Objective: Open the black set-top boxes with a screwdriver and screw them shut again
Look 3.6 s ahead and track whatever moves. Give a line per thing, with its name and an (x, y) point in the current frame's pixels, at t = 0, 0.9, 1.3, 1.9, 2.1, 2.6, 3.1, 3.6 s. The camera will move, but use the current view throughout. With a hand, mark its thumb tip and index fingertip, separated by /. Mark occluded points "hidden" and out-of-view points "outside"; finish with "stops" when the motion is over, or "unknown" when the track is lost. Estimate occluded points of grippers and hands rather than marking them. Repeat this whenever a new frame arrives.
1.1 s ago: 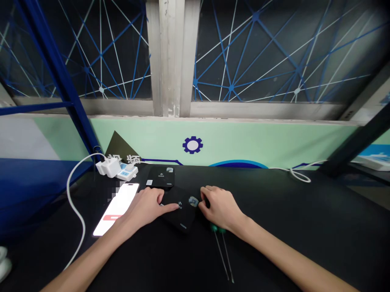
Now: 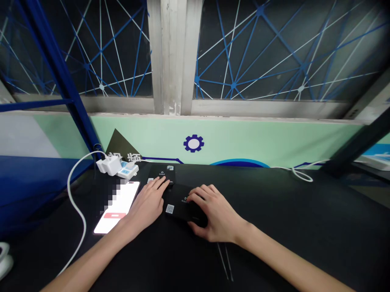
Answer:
black set-top box: (185, 204) (191, 184) (192, 181) (194, 178) stops
black set-top box: (162, 176) (164, 178) (165, 178) (166, 178) (167, 177) (168, 177) (165, 192) (163, 200)
left hand: (157, 197)/(169, 181) (160, 197)/(172, 184) (163, 197)/(172, 185) (167, 201)/(175, 184) (170, 199)/(176, 183) (170, 196)/(176, 184) (168, 190)/(172, 183) (167, 189)/(167, 185)
right hand: (191, 224)/(188, 205) (200, 197)/(192, 196) (195, 198)/(193, 191) (196, 197)/(195, 186) (195, 196)/(195, 185) (200, 191)/(200, 187) (200, 196)/(206, 198) (199, 197)/(209, 193)

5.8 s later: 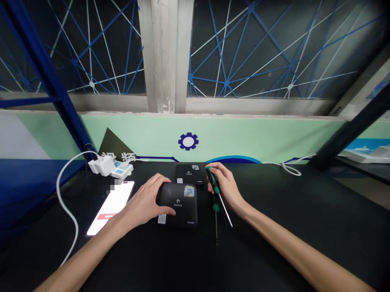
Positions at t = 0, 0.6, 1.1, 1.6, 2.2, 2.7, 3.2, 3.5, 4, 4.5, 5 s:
green-handled screwdriver: (218, 193) (212, 194) (215, 190) (216, 181) (206, 179) (199, 181) (196, 181) stops
left hand: (175, 209)/(171, 186) (170, 186)/(166, 184) (174, 206)/(175, 196) (172, 232)/(180, 193) (177, 226)/(177, 190) (177, 225)/(177, 190) (177, 226)/(179, 193) (177, 226)/(178, 193) (176, 225)/(177, 192) stops
right hand: (209, 168)/(207, 169) (190, 192)/(191, 185) (201, 184)/(195, 177) (225, 162)/(222, 161) (210, 170)/(212, 164) (192, 185)/(192, 180) (190, 187)/(197, 189) (192, 184)/(193, 189) (190, 187)/(200, 188) (192, 185)/(198, 187) (192, 184)/(194, 188)

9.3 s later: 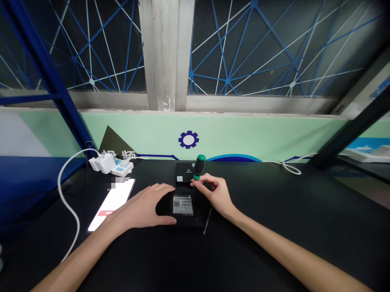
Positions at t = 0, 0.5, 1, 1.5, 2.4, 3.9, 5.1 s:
green-handled screwdriver: (197, 176) (197, 177) (199, 175) (204, 172) (207, 186) (209, 189) (201, 179)
left hand: (174, 221)/(177, 190) (175, 221)/(177, 190) (176, 208)/(178, 191) (175, 209)/(176, 192) (174, 211)/(174, 188) (170, 205)/(174, 190) (168, 196)/(164, 195)
right hand: (193, 182)/(193, 185) (191, 183)/(198, 184) (194, 181)/(196, 183) (199, 176)/(202, 182) (198, 179)/(191, 188) (206, 181)/(203, 190) (194, 178)/(200, 179)

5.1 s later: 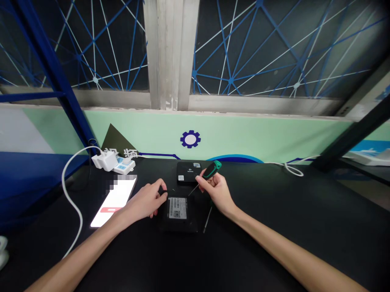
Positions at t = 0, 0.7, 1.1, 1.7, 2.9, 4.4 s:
green-handled screwdriver: (203, 178) (193, 180) (193, 182) (192, 181) stops
right hand: (196, 177)/(201, 178) (192, 180)/(190, 182) (187, 189)/(192, 187) (188, 187)/(194, 190) (189, 186)/(190, 193) (185, 189)/(193, 189)

